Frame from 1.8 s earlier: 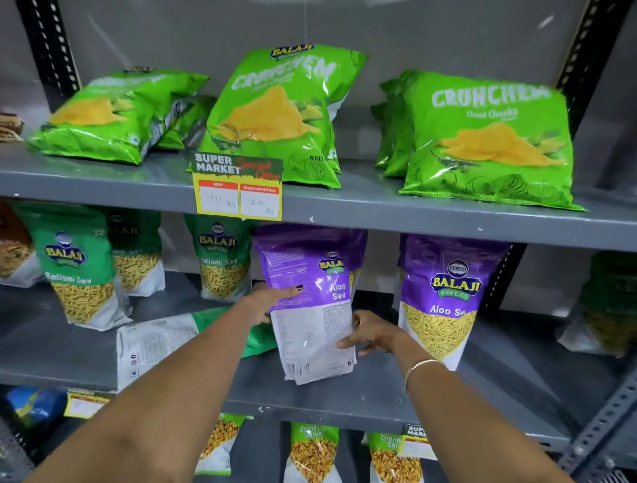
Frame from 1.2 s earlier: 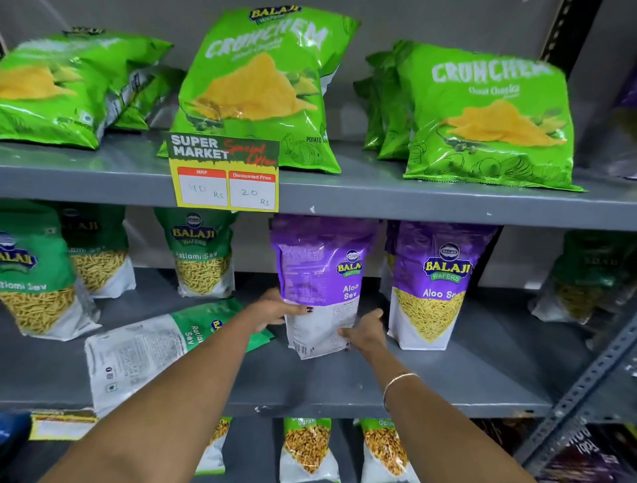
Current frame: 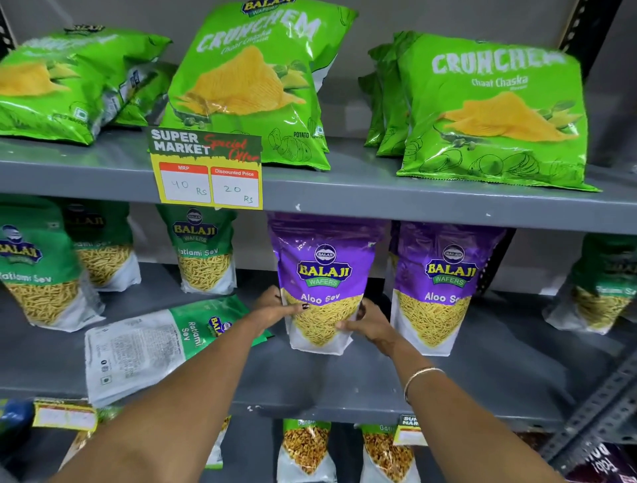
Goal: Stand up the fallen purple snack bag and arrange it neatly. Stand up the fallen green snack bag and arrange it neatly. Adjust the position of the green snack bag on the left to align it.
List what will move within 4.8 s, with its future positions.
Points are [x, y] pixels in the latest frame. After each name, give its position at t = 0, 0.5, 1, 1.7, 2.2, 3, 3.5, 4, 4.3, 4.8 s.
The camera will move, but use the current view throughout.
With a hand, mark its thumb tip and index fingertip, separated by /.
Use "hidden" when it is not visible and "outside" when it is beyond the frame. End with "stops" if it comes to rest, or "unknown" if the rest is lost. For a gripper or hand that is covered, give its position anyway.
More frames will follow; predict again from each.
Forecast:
green Ratlami Sev snack bag: [164, 344] [189, 339] [176, 348] [172, 282] [175, 285] [192, 282] [188, 278] [182, 275] stops
green Ratlami Sev snack bag: [33, 264] [33, 264] [33, 264] [33, 264] [33, 264] [33, 264] [33, 264] [33, 264] [36, 258] [18, 278]
left hand: [306, 312]/[293, 304] [204, 302]/[195, 297] [142, 329]/[143, 333] [155, 320]/[152, 300] [164, 330]/[166, 302] [165, 310]/[164, 282] [171, 314]/[160, 302] [14, 321]/[5, 322] [21, 298]/[27, 283] outside
right hand: [337, 328]/[344, 308] [310, 356]/[318, 363] [217, 332]/[214, 332] [197, 260]/[198, 252] [172, 334]/[194, 317] [200, 326]/[222, 300] [201, 324]/[212, 303] [98, 343]/[103, 350] [34, 308]/[97, 285] [12, 327]/[58, 310]

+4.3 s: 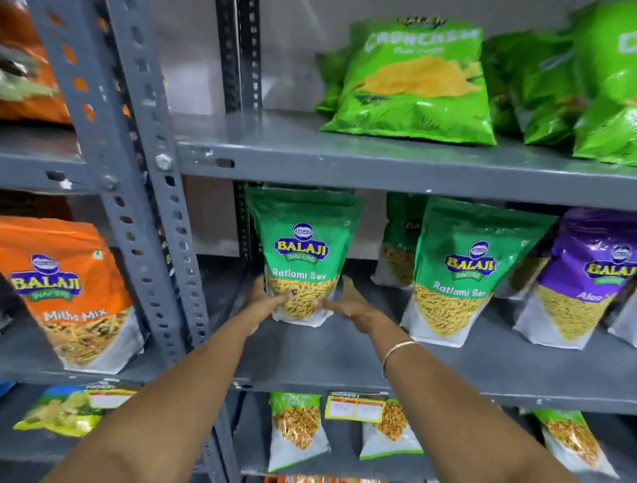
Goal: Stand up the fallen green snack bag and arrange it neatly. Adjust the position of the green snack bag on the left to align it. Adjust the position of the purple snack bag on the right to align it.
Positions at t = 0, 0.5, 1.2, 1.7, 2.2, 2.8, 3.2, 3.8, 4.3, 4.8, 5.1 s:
purple Aloo Sev snack bag: [587, 279] [587, 279] [587, 279] [587, 279] [587, 279] [587, 279] [587, 279] [586, 282] [590, 296] [630, 319] [631, 321]
green Ratlami Sev snack bag: [464, 273] [464, 273] [464, 273] [464, 273] [468, 284] [477, 310] [472, 308] [466, 311] stops
green Ratlami Sev snack bag: [302, 256] [305, 277] [307, 297] [284, 300] stops
left hand: [293, 295]/[275, 279] [288, 321]/[274, 313] [292, 353]/[272, 336] [424, 348]/[395, 339] [455, 330]/[422, 304] [452, 360]/[419, 332] [456, 376]/[415, 349] [597, 322]/[535, 295] [585, 333]/[530, 314] [634, 360]/[578, 332] [633, 361]/[573, 333]
right hand: [312, 306]/[336, 281] [318, 326]/[332, 308] [318, 347]/[339, 321] [461, 322]/[498, 311] [466, 335]/[466, 311] [483, 365]/[481, 333] [487, 361]/[493, 331] [592, 333]/[592, 308] [618, 355]/[602, 319] outside/[609, 339] outside/[617, 344]

